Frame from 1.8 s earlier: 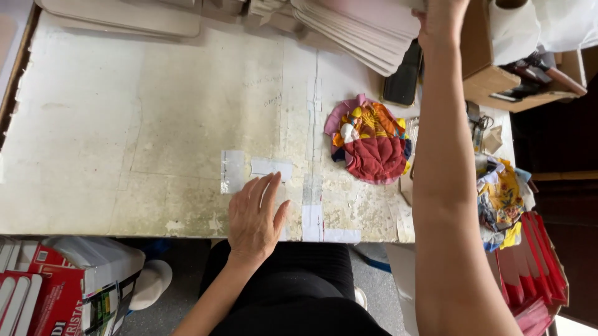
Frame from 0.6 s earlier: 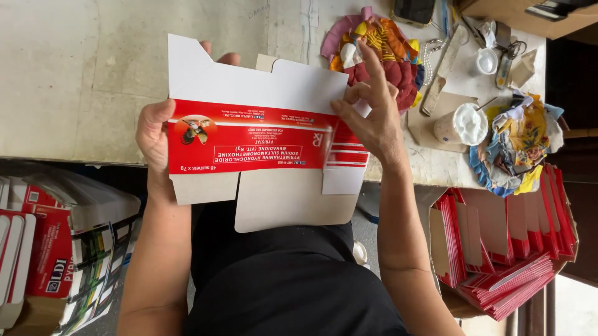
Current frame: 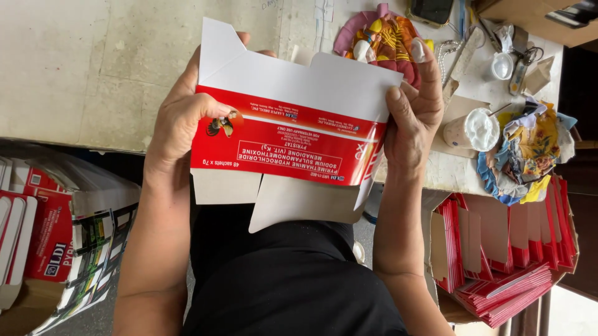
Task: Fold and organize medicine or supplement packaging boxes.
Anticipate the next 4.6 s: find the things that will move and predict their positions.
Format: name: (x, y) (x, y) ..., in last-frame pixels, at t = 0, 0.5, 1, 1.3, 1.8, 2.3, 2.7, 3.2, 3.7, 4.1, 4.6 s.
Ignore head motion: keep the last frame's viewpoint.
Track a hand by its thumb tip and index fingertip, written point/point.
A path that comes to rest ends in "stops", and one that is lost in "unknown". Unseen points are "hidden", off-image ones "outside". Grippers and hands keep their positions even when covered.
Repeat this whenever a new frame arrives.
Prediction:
red and white medicine carton: (290, 135) (296, 128) (286, 126) (282, 119) (302, 128) (303, 137) (294, 134) (278, 140) (306, 132) (309, 135) (301, 138)
round red multicolored cloth pad: (383, 49) (383, 49) (383, 49) (383, 49) (383, 49) (383, 49) (383, 49) (398, 55) (349, 10) stops
left hand: (224, 115)/(243, 39) (282, 193)/(309, 171) (309, 151)/(290, 142) (303, 151)/(288, 142) (242, 101)/(227, 44) (250, 106)/(257, 106) (234, 106)/(208, 44) (224, 114)/(196, 55) (249, 93)/(245, 50) (272, 130)/(250, 87) (270, 133)/(241, 86)
right hand: (391, 89)/(418, 49) (376, 71)/(398, 32) (346, 73)/(358, 35) (345, 69)/(362, 32) (405, 78)/(444, 35) (410, 111)/(423, 82) (365, 130)/(425, 85) (413, 91)/(440, 59) (454, 122)/(462, 96) (509, 148)/(510, 121) (416, 110)/(395, 99)

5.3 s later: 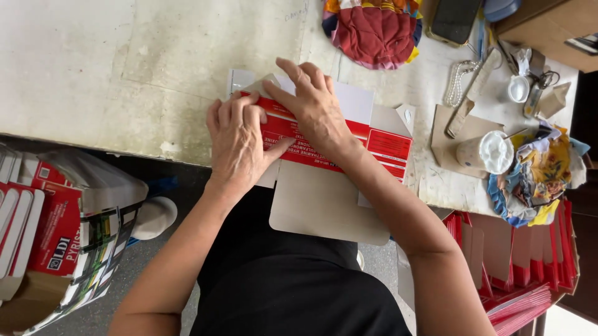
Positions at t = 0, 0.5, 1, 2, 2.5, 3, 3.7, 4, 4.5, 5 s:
red and white medicine carton: (320, 154) (322, 151) (330, 171) (300, 160) (304, 151) (302, 150) hidden hidden hidden hidden
red and white medicine carton: hidden hidden hidden hidden hidden hidden (291, 142) (289, 144) (308, 140) (299, 142)
left hand: (292, 144)/(261, 115) (309, 96)/(339, 65) (352, 154)/(328, 147) (300, 132)/(286, 126) (317, 135)/(307, 82) (316, 134)/(322, 89) (199, 93)/(225, 92) (191, 78)/(231, 81) (235, 105)/(256, 57) (291, 208)/(317, 189)
right hand: (300, 99)/(270, 84) (378, 124)/(425, 91) (365, 170)/(388, 97) (383, 115)/(417, 82) unknown

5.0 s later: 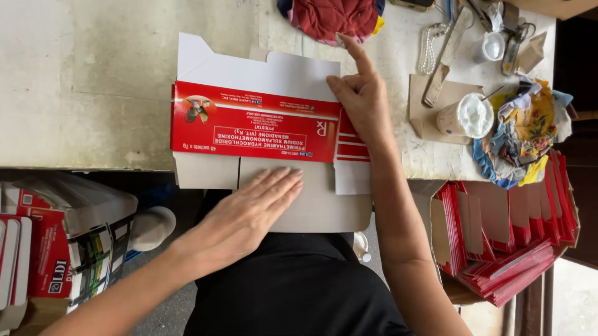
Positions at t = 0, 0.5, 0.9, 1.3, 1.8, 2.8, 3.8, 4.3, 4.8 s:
red and white medicine carton: (271, 133) (269, 131) (270, 138) (296, 139) (275, 133) (298, 138) (294, 136) (291, 140) (287, 138)
left hand: (270, 204)/(295, 180) (289, 184)/(274, 163) (207, 106)/(172, 32) (234, 103)/(246, 110) (205, 88)/(160, 41) (272, 156)/(220, 88) (277, 150)/(225, 88) (274, 151)/(225, 117) (284, 114)/(281, 63)
right hand: (329, 79)/(346, 33) (325, 83)/(341, 40) (375, 67)/(410, 21) (387, 96)/(399, 63) (328, 128)/(384, 73) (412, 113)/(434, 80) (398, 94)/(386, 88) (257, 89)/(218, 72) (359, 104)/(396, 61)

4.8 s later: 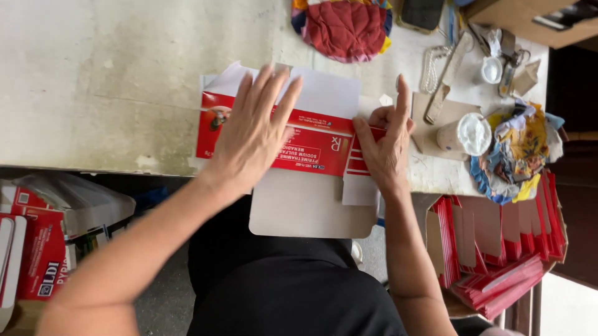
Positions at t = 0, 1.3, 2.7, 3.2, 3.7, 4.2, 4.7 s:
red and white medicine carton: (294, 149) (323, 170) (285, 154) (284, 150) (282, 153) hidden hidden
red and white medicine carton: hidden hidden hidden hidden hidden (291, 134) (288, 149)
left hand: (292, 126)/(294, 78) (342, 163)/(333, 165) (303, 129)/(290, 84) (300, 125)/(293, 83) (301, 128)/(295, 86) (267, 131)/(269, 108) (201, 92)/(230, 70)
right hand: (364, 119)/(402, 80) (327, 128)/(307, 52) unknown

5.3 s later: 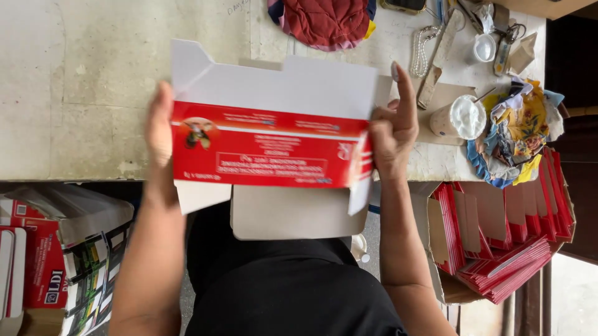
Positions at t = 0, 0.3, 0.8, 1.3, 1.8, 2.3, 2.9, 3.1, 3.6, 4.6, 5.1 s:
red and white medicine carton: (276, 147) (276, 145) (285, 145) (289, 145) (291, 144) (287, 148) (288, 158) (295, 167) (315, 167) (275, 166) (271, 157)
left hand: (185, 95)/(201, 106) (234, 121)/(183, 59) (253, 154)/(198, 85) (254, 158)/(211, 98) (259, 153)/(211, 116) (256, 150)/(210, 125) (295, 72)/(312, 39) (306, 99)/(305, 90) (345, 183)/(323, 177) (265, 136)/(254, 140) (300, 145)/(274, 82)
right hand: (367, 117)/(402, 72) (325, 128)/(374, 74) (398, 110)/(416, 79) (419, 111)/(419, 89) (394, 102)/(383, 96) (238, 97)/(201, 88) (381, 105)/(438, 74) (355, 136)/(382, 83) (323, 125)/(319, 34) (345, 113)/(354, 72) (333, 44)/outside

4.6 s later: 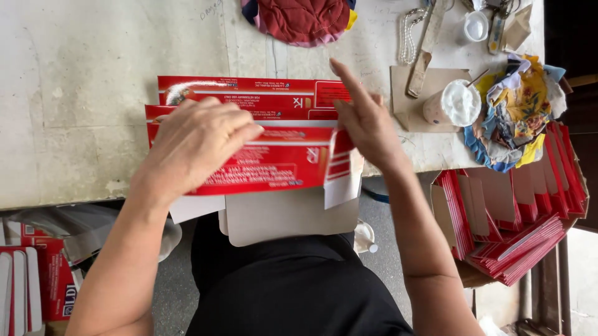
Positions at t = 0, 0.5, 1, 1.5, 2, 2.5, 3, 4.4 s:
red and white medicine carton: (266, 166) (264, 158) (266, 153) (267, 154) (254, 170) (239, 186) (224, 204) (224, 204)
red and white medicine carton: hidden hidden hidden hidden (238, 126) (241, 130) (291, 142) (274, 138)
left hand: (254, 136)/(244, 140) (292, 142)/(259, 79) (289, 138)/(257, 77) (290, 137)/(258, 78) (180, 102)/(188, 75) (118, 95)/(158, 69) (210, 101)/(217, 123) (247, 153)/(188, 93)
right hand: (335, 105)/(340, 61) (317, 35)/outside unknown

